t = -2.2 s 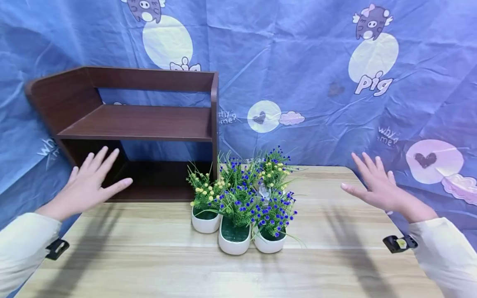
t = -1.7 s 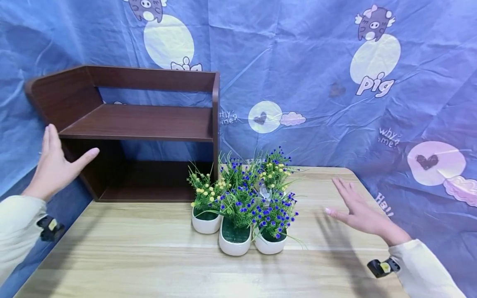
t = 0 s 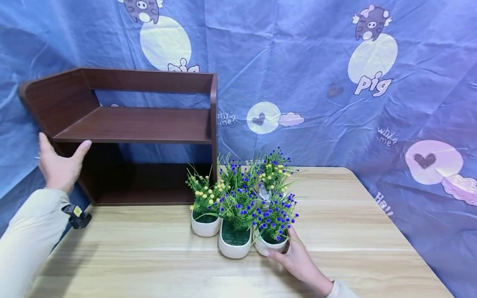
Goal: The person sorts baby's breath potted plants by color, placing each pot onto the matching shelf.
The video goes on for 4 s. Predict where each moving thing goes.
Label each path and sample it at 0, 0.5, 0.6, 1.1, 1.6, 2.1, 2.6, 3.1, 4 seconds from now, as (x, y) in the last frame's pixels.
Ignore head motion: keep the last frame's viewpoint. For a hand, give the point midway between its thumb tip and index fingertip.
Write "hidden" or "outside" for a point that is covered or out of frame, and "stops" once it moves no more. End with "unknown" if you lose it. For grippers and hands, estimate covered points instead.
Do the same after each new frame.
blue baby's breath in white pot: (273, 228) (273, 228) (273, 228) (280, 230) (296, 224) (298, 199) (269, 173) (219, 146) (173, 106)
right hand: (277, 237) (275, 235) (276, 236) (283, 240) (295, 236) (295, 212) (266, 189) (218, 157) (179, 113)

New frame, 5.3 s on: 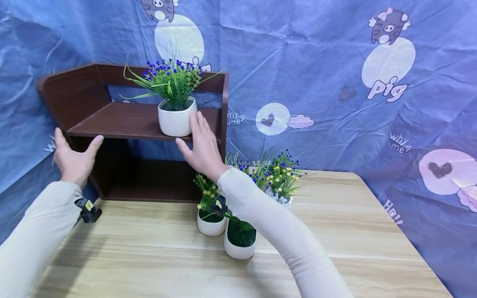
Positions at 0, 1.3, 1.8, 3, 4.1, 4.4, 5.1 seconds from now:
right hand: (186, 124) (183, 135) (193, 140) (259, 196) (273, 236) (261, 239) (249, 235)

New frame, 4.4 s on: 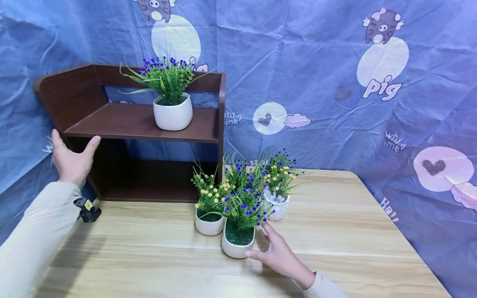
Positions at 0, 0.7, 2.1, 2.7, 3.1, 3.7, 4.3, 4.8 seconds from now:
blue baby's breath in white pot: (240, 222) (241, 222) (259, 209) (232, 169) (200, 139) (182, 112) (187, 106) (194, 103)
right hand: (258, 237) (246, 233) (264, 224) (235, 185) (207, 152) (190, 125) (196, 117) (202, 110)

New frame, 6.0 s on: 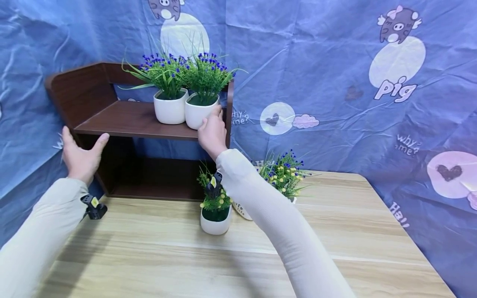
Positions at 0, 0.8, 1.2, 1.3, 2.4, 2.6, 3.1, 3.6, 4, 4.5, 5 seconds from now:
blue baby's breath in white pot: (169, 90) (159, 88) (146, 86) stops
blue baby's breath in white pot: (203, 94) (191, 92) (178, 92) stops
blue baby's breath in white pot: (241, 206) (241, 206) (241, 206) (241, 206) (241, 206) (241, 206) (241, 206) (241, 206) (241, 206) (241, 206) (248, 192)
right hand: (216, 109) (198, 108) (187, 113) (185, 114) (192, 124) (203, 133) (245, 168) (266, 204) (269, 214) (265, 207) (261, 211)

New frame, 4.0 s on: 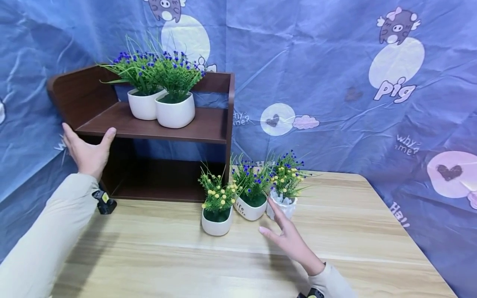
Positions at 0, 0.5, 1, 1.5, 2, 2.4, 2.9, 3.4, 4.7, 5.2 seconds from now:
blue baby's breath in white pot: (251, 192) (251, 192) (250, 192) (249, 192) (249, 192) (249, 192) (252, 193) (261, 180) (218, 114) (211, 112)
right hand: (270, 214) (266, 207) (262, 211) (260, 210) (256, 204) (256, 204) (260, 205) (267, 195) (228, 130) (217, 124)

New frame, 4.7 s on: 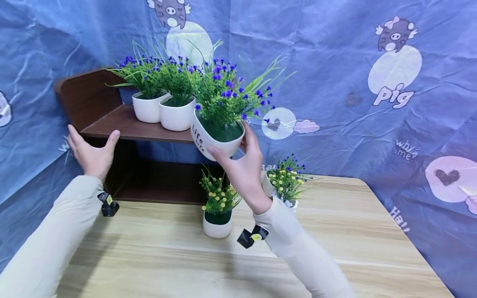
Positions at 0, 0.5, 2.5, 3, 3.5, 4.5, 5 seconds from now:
blue baby's breath in white pot: (221, 117) (214, 115) (209, 104) (210, 100) stops
right hand: (232, 132) (220, 126) (202, 148) (201, 140) (204, 136) (211, 156) (240, 179)

